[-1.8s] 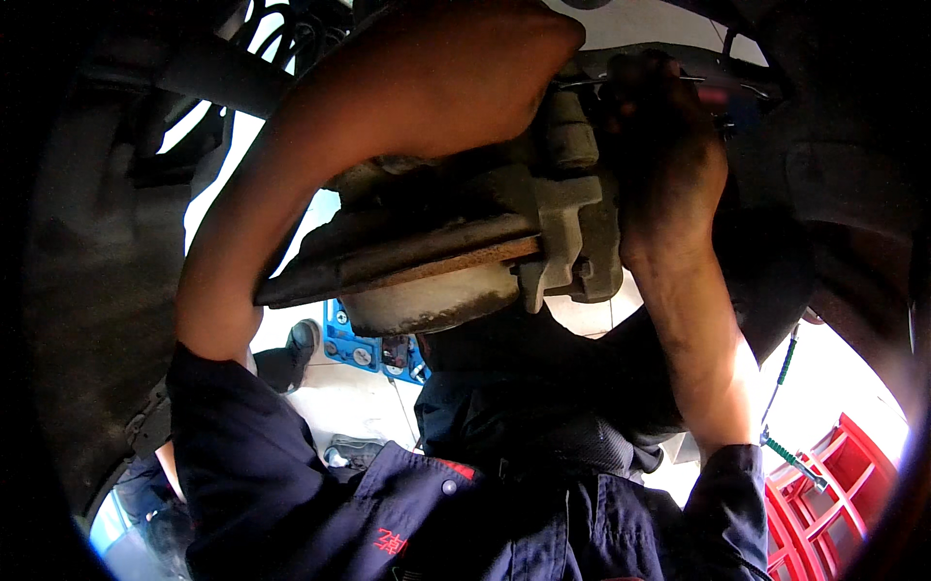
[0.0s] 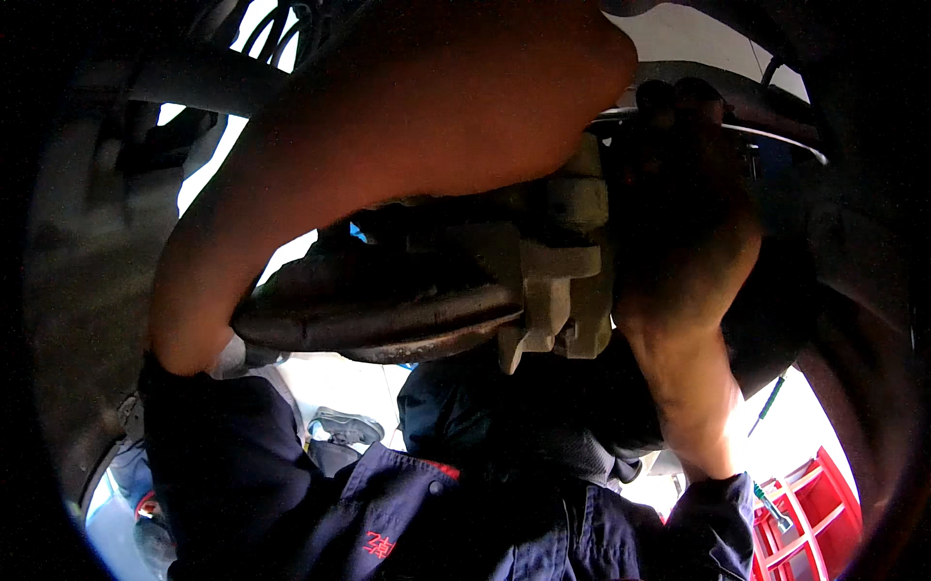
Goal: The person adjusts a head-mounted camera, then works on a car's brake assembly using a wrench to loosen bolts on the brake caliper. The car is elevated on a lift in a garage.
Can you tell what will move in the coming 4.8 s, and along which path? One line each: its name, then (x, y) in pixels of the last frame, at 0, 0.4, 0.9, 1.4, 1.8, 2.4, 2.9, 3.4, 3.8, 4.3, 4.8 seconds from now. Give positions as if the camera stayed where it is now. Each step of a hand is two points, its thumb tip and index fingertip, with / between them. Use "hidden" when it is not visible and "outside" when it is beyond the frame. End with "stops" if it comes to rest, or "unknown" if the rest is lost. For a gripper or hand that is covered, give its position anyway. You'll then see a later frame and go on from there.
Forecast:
silver metal wrench: (706, 122) (685, 108) (696, 111) (767, 95) (679, 118) (763, 104) (666, 115) (754, 109) (701, 96) (689, 104) (673, 110)
left hand: (556, 123)/(542, 104) (525, 129)/(538, 112) (522, 112)/(553, 106) (521, 124)/(518, 124) (526, 118)/(512, 112) (530, 104)/(511, 100) (513, 97)/(492, 93) (522, 105)/(501, 101) (514, 107)/(496, 104) (516, 107)/(503, 105) (520, 110)/(493, 107)
right hand: (664, 138)/(636, 87) (654, 145)/(644, 113) (701, 117)/(666, 95) (724, 120)/(685, 89) (683, 102)/(650, 81) (728, 135)/(720, 81) (677, 110)/(635, 75) (720, 130)/(691, 82) (704, 93)/(646, 64) (690, 111)/(652, 89) (696, 103)/(672, 102)

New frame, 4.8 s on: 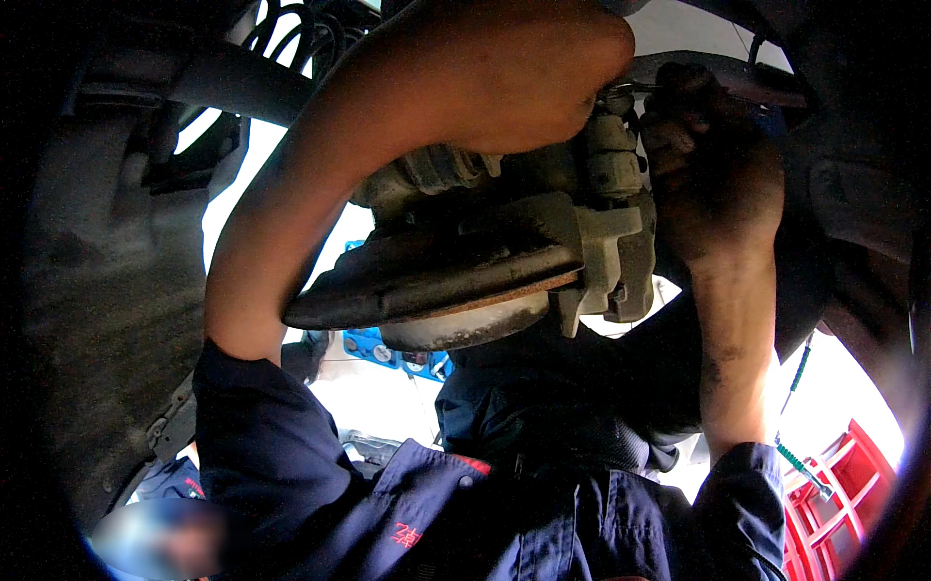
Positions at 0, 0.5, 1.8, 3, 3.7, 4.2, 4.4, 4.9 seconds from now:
silver metal wrench: (689, 96) (748, 116) (681, 97) (689, 98) (746, 178) (684, 96) (716, 82) (711, 84)
left hand: (566, 100)/(541, 100) (555, 113)/(530, 101) (552, 97)/(543, 98) (553, 102)/(544, 98) (564, 114)/(549, 104) (546, 97)/(546, 97) (539, 96)/(537, 89) (546, 102)/(553, 88)
right hand: (707, 90)/(689, 89) (718, 120)/(677, 93) (691, 83)/(671, 88) (711, 89)/(690, 91) (645, 135)/(627, 108) (683, 83)/(649, 82) (686, 84)/(642, 78) (729, 102)/(683, 73)

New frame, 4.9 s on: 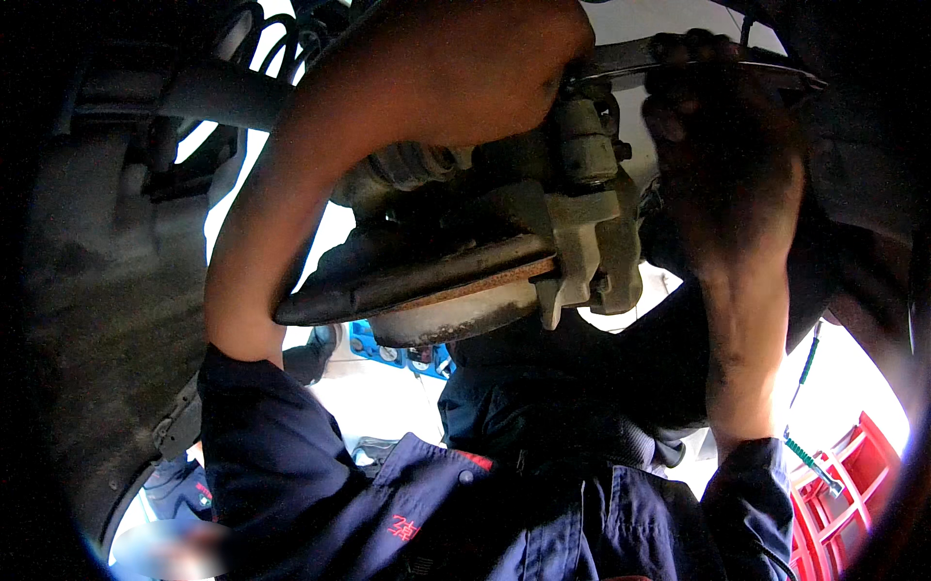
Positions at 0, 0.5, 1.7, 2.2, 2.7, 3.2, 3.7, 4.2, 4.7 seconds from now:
silver metal wrench: (698, 62) (705, 72) (692, 28) (679, 28) (648, 43) (686, 27) (650, 37) (673, 29) (713, 68)
left hand: (531, 90)/(539, 76) (538, 86)/(522, 54) (504, 72)/(507, 66) (503, 73)/(499, 71) (510, 68)/(511, 72) (504, 71)/(500, 69) (508, 73)/(504, 71) (524, 63)/(518, 54) (505, 74)/(502, 70)
right hand: (718, 79)/(668, 52) (616, 83)/(602, 49) (715, 42)/(671, 23) (647, 60)/(611, 30) (671, 45)/(623, 30) (694, 53)/(637, 21) (647, 53)/(611, 35) (699, 42)/(643, 19) (630, 63)/(585, 56)

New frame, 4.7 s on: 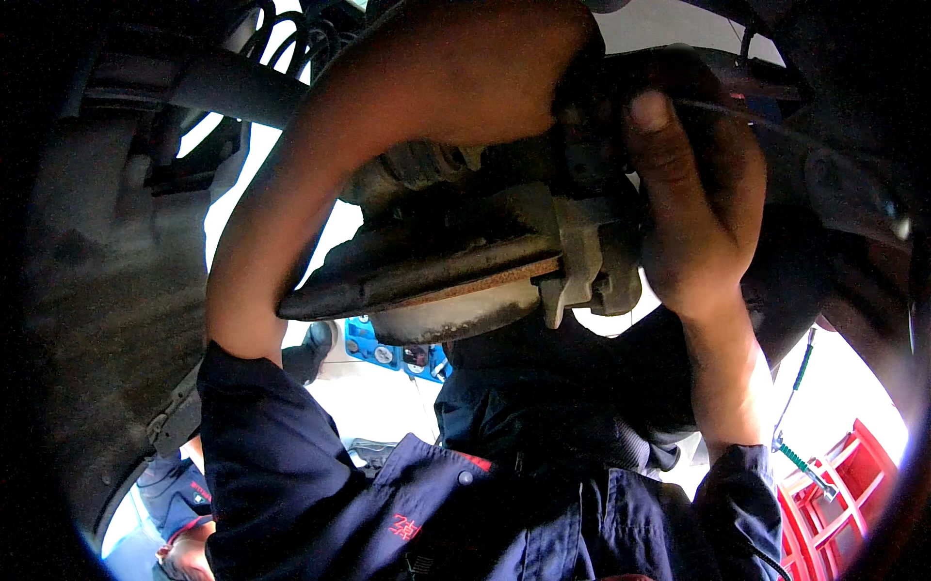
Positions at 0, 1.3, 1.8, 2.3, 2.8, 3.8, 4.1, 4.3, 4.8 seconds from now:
silver metal wrench: (749, 119) (693, 80) (746, 99) (679, 89) (679, 88) (688, 74) (696, 73) (749, 86) (667, 85)
left hand: (535, 97)/(530, 90) (552, 95)/(552, 93) (534, 101)/(539, 89) (549, 94)/(559, 90) (552, 94)/(558, 89) (544, 79)/(560, 78) (536, 82)/(544, 81) (538, 85)/(547, 82) (529, 84)/(547, 72)
right hand: (670, 106)/(622, 90) (720, 77)/(676, 56) (694, 99)/(655, 71) (685, 78)/(654, 67) (694, 81)/(657, 63) (681, 94)/(662, 73) (697, 96)/(668, 72) (729, 107)/(685, 65) (694, 86)/(650, 72)

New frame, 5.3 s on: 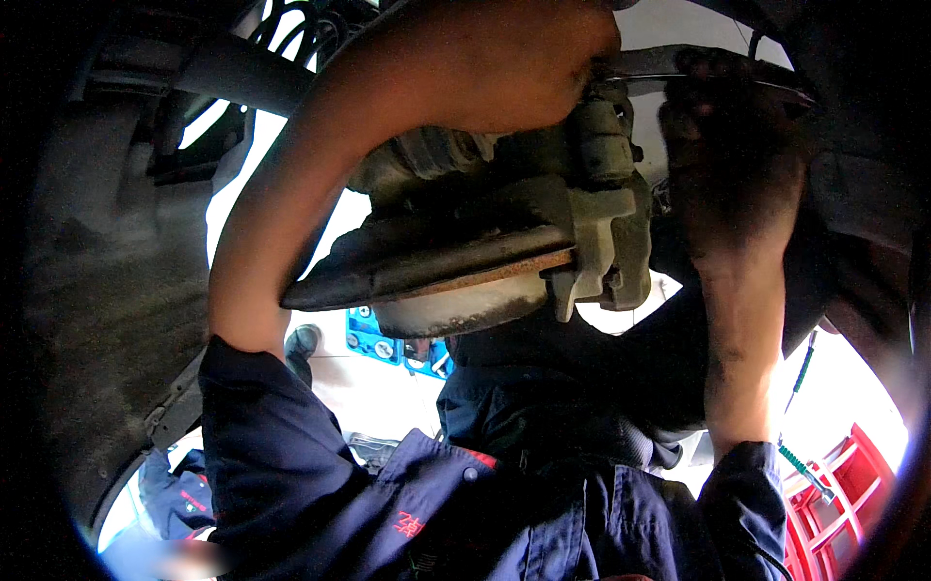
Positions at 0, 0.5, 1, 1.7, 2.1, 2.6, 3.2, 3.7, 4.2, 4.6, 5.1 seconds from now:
silver metal wrench: (707, 77) (761, 142) (692, 86) (697, 84) (759, 105) (686, 93) (684, 91) (770, 102) (698, 82) (767, 97) (688, 85)
left hand: (556, 76)/(574, 70) (553, 79)/(561, 75) (555, 79)/(563, 71) (553, 76)/(561, 78) (556, 88)/(561, 83) (557, 76)/(561, 84) (555, 75)/(566, 79) (566, 86)/(570, 76) (555, 84)/(563, 82) (556, 88)/(568, 76) (563, 76)/(566, 84)
right hand: (743, 88)/(707, 67) (721, 111)/(659, 90) (707, 83)/(675, 76) (729, 90)/(686, 74) (732, 117)/(681, 89) (700, 88)/(671, 74) (711, 86)/(682, 73) (752, 109)/(695, 73) (726, 81)/(675, 67) (737, 103)/(690, 74) (714, 80)/(677, 65)

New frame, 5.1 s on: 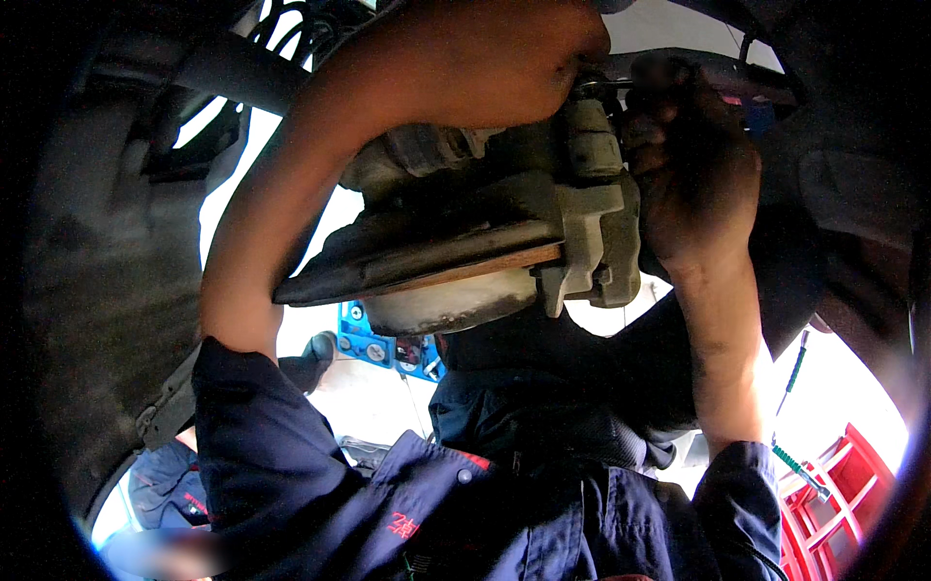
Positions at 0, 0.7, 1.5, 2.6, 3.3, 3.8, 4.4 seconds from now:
silver metal wrench: (672, 86) (684, 85) hidden (744, 25) (726, 40) (715, 30) (705, 21)
left hand: (549, 79)/(552, 87) (549, 84)/(552, 86) (657, 47)/(641, 41) (612, 29)/(601, 20) (597, 8)/outside (448, 7)/(444, 8) (574, 23)/(569, 28)
right hand: (699, 80)/(661, 66) (718, 82)/(676, 71) (712, 80)/(698, 67) (701, 37)/(678, 31) (679, 30)/(652, 30) outside (710, 22)/(685, 9)

